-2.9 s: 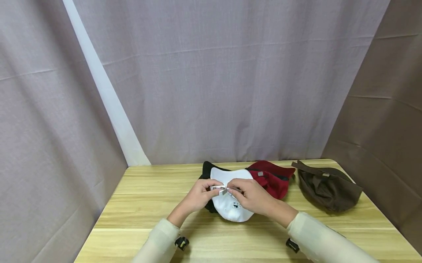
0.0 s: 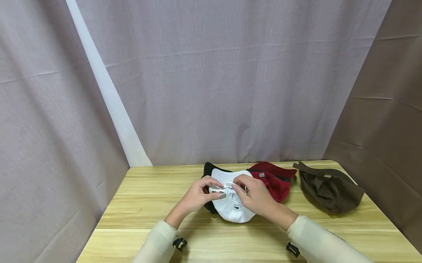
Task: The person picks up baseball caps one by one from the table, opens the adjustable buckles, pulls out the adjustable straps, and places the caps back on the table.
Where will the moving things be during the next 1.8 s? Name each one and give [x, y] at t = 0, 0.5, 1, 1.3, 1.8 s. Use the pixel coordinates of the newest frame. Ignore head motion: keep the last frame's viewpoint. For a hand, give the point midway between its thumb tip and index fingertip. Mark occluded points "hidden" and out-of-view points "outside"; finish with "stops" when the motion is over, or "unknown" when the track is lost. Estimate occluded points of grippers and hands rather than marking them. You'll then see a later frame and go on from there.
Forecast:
left hand: [229, 190] [224, 183] [220, 184] [222, 189] [225, 176]
right hand: [240, 187] [244, 183] [245, 183] [245, 183] [253, 171]

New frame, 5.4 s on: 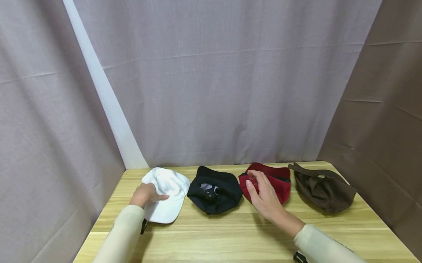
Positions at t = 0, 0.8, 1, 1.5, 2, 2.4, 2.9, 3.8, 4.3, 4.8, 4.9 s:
white baseball cap: [166, 193] [165, 185] [165, 185] [164, 184] [165, 184] [161, 182] stops
left hand: [168, 194] [166, 186] [166, 185] [165, 185] [166, 177] [183, 178] [192, 179] [195, 178] [197, 182] [203, 185] [206, 185]
right hand: [254, 177] [250, 181] [251, 182] [255, 180] [255, 181] [253, 186] [234, 195] [226, 189] [226, 186] [226, 182] [227, 182]

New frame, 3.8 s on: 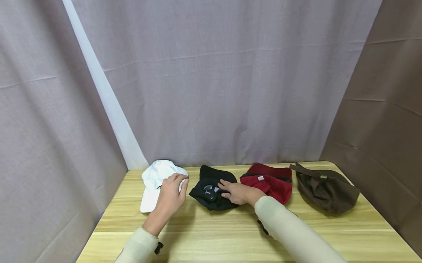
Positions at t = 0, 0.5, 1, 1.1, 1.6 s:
left hand: [196, 178] [198, 183] [203, 186] [207, 186] [217, 186]

